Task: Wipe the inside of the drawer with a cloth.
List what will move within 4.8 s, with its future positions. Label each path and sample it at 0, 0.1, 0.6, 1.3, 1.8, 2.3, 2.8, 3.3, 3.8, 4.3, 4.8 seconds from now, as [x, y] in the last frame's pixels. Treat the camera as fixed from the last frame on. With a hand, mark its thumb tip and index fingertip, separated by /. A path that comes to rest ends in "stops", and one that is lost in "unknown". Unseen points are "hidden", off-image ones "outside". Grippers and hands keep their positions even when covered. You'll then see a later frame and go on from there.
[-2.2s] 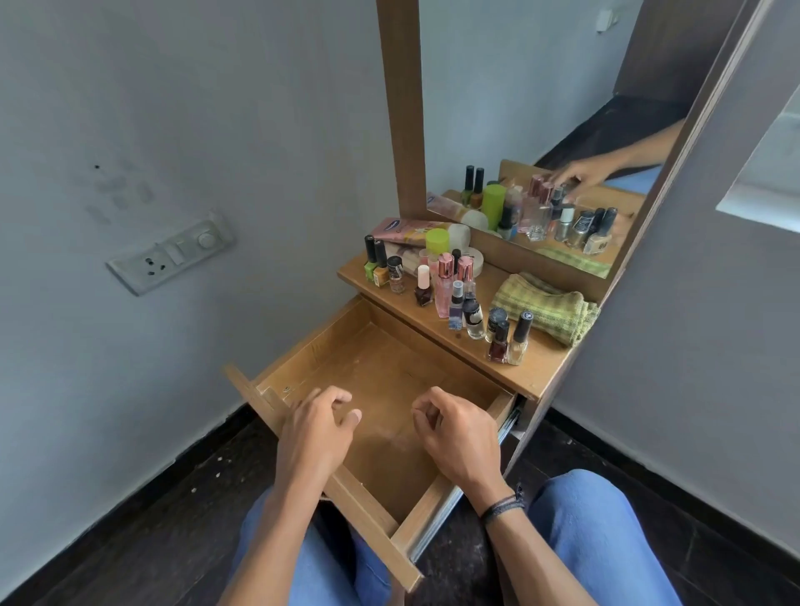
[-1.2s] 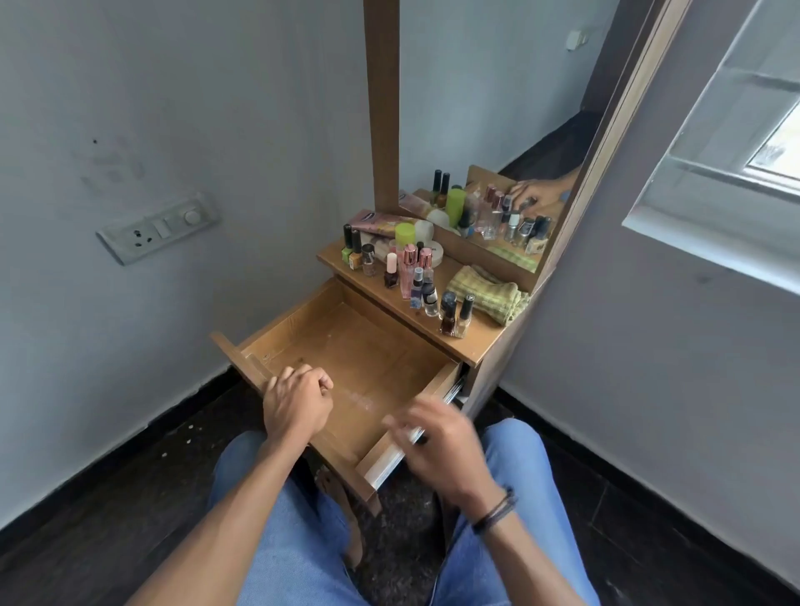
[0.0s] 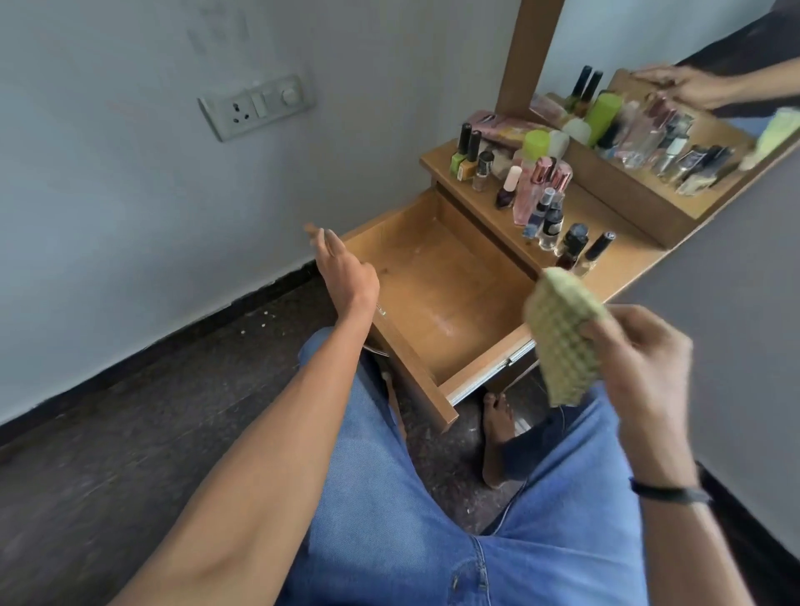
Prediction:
green checked cloth: [564, 332] [505, 320] [428, 253] [420, 237] [380, 262] [391, 253] [423, 238] [391, 283] [401, 303] [442, 303] [479, 293]
left hand: [345, 271]/[321, 233] [348, 275]/[330, 233] [354, 275]/[348, 235] [353, 276]/[341, 234] [347, 265]/[326, 236] [339, 257]/[313, 241] stops
right hand: [587, 316]/[582, 315] [526, 304]/[523, 296] [438, 269]/[434, 243] [420, 249]/[414, 226] [379, 285]/[365, 262] [390, 267]/[382, 249] [421, 253]/[414, 230] [395, 299]/[379, 275] [405, 325]/[390, 298] [458, 319]/[445, 306] [489, 313]/[470, 282]

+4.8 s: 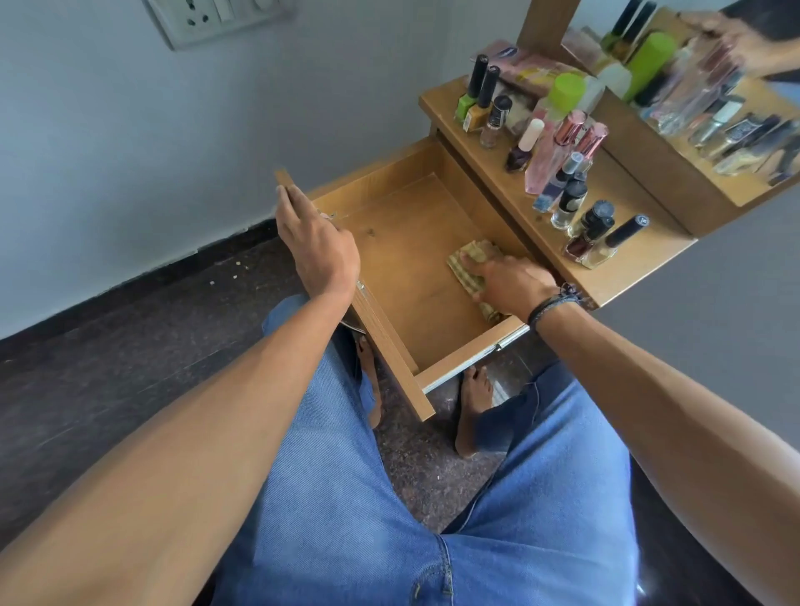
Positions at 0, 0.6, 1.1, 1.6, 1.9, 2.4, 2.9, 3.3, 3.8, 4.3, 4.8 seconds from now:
green checked cloth: [474, 269] [425, 304] [429, 218] [373, 252] [406, 314] [473, 277] [410, 322] [466, 267] [400, 205] [402, 201] [428, 233]
right hand: [482, 293]/[464, 254] [458, 321]/[430, 306] [448, 242]/[423, 204] [383, 283]/[360, 262] [428, 330]/[416, 297] [487, 300]/[486, 281] [436, 327]/[420, 295] [476, 286]/[469, 264] [389, 225]/[388, 200] [404, 215]/[391, 198] [432, 256]/[424, 233]

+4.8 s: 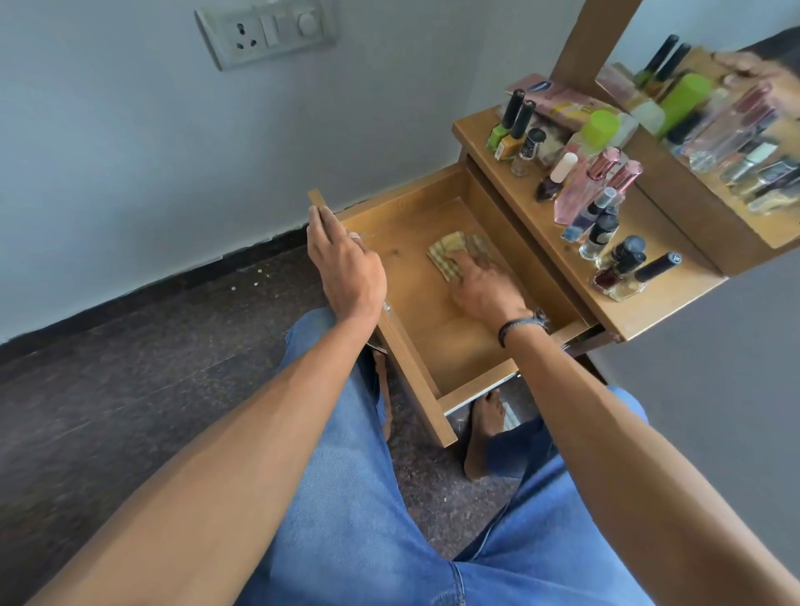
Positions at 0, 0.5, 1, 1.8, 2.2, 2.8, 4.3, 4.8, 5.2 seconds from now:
green checked cloth: [454, 255] [464, 317] [406, 294] [440, 210] [440, 209] [445, 262] [434, 342] [459, 325] [451, 229]
right hand: [457, 278]/[449, 255] [484, 333]/[466, 317] [416, 310]/[403, 286] [451, 224]/[448, 209] [444, 228]/[447, 206] [445, 285]/[452, 258] [452, 350]/[448, 338] [469, 330]/[479, 324] [454, 225]/[460, 215]

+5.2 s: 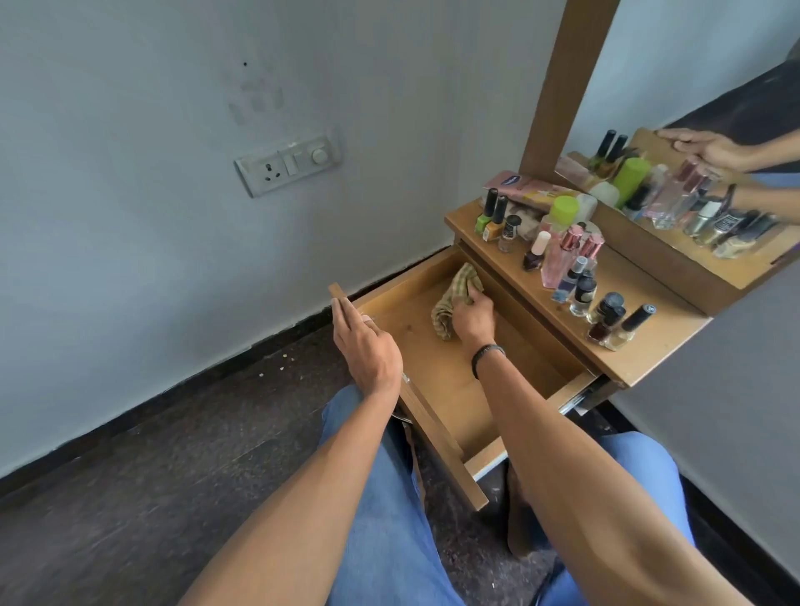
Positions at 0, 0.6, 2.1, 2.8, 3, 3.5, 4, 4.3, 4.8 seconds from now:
green checked cloth: [454, 301] [392, 307] [459, 294] [499, 364] [465, 394] [490, 372] [611, 397] [694, 415] [674, 427]
left hand: [358, 321]/[338, 299] [357, 320]/[337, 299] [358, 319]/[337, 295] [360, 318]/[338, 296] [359, 319]/[338, 297] [361, 322]/[335, 293] [554, 375]/[561, 372] [694, 451]/[648, 392] [658, 432]/[660, 402]
right hand: [456, 297]/[461, 287] [387, 331]/[395, 331] [474, 308]/[474, 291] [512, 367]/[508, 368] [477, 396]/[479, 390] [496, 387]/[495, 377] [634, 378]/[591, 362] [702, 403]/[671, 387] [652, 414]/[677, 365]

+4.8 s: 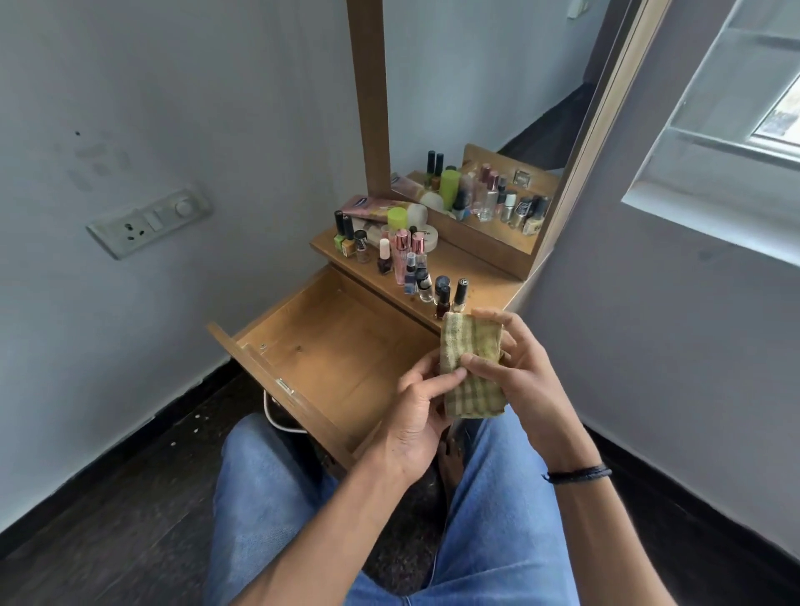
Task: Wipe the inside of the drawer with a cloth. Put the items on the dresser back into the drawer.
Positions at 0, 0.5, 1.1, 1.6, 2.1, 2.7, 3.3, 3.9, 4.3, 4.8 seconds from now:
green checked cloth: [472, 364] [460, 368] [506, 297] [467, 273] [468, 272] [480, 276] stops
beige nail polish with tall black cap: [460, 296] [460, 296] [460, 296] [460, 296] [460, 296] [460, 296] [460, 300] [424, 343] [390, 365] [374, 379]
left hand: [469, 372]/[473, 350] [457, 381]/[449, 347] [449, 391]/[438, 359] [397, 398]/[398, 375] [395, 399]/[394, 377] [393, 401]/[392, 379] [392, 400]/[391, 378] [412, 401]/[397, 371] [390, 396]/[384, 377] [384, 389]/[377, 381]
right hand: [462, 360]/[470, 318] [462, 358]/[453, 353] [517, 270]/[510, 258] [477, 262]/[473, 236] [481, 291]/[478, 270] [467, 322]/[478, 307] [432, 316]/[458, 294] [400, 364]/[423, 346] [370, 386]/[390, 375] [431, 308]/[456, 305]

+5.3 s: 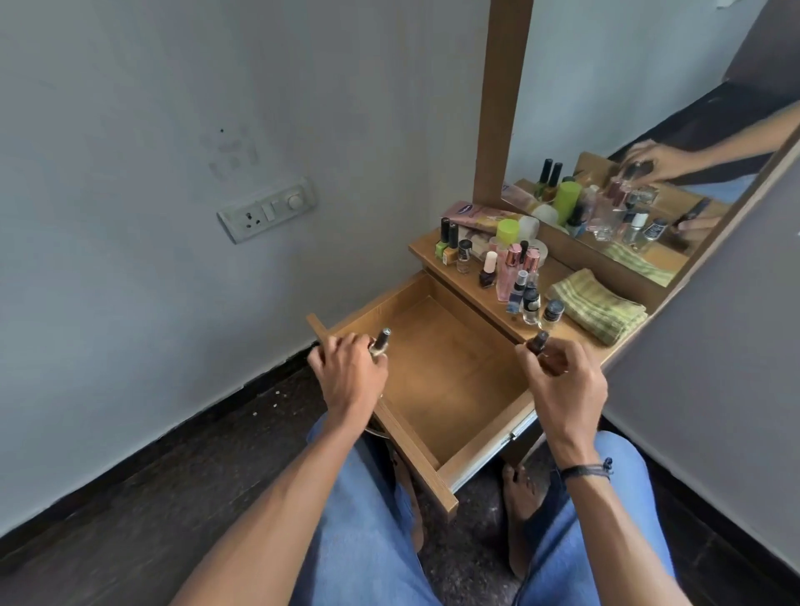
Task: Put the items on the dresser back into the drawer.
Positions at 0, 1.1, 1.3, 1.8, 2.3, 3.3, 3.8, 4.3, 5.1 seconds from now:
beige nail polish with tall black cap: [378, 345] hidden hidden hidden hidden hidden [354, 345] stops
dark red nail polish with black cap: [538, 346] [434, 361] [431, 364] [386, 340] [373, 341] [366, 340] stops
small bottle with wide dark grey cap: [551, 315] [551, 315] [551, 315] [551, 315] [551, 315] [551, 315] [549, 317] [549, 324] [455, 361]
clear nail polish with black cap: [531, 307] [531, 307] [531, 307] [531, 307] [531, 307] [531, 307] [529, 306] [532, 314] [435, 359]
left hand: [381, 356]/[371, 350] [365, 339]/[354, 339] [355, 347]/[354, 339] [356, 341]/[351, 342] [359, 341]/[352, 331] [370, 338]/[373, 313] [519, 327]/[518, 307] [529, 332]/[523, 316] [447, 369]/[438, 353]
right hand: [523, 350]/[543, 348] [424, 370]/[437, 366] [422, 373]/[435, 370] [382, 351]/[389, 345] [382, 354]/[366, 341] [540, 324]/[566, 291] [531, 327]/[544, 315] [533, 329]/[542, 317] [442, 377]/[448, 368]

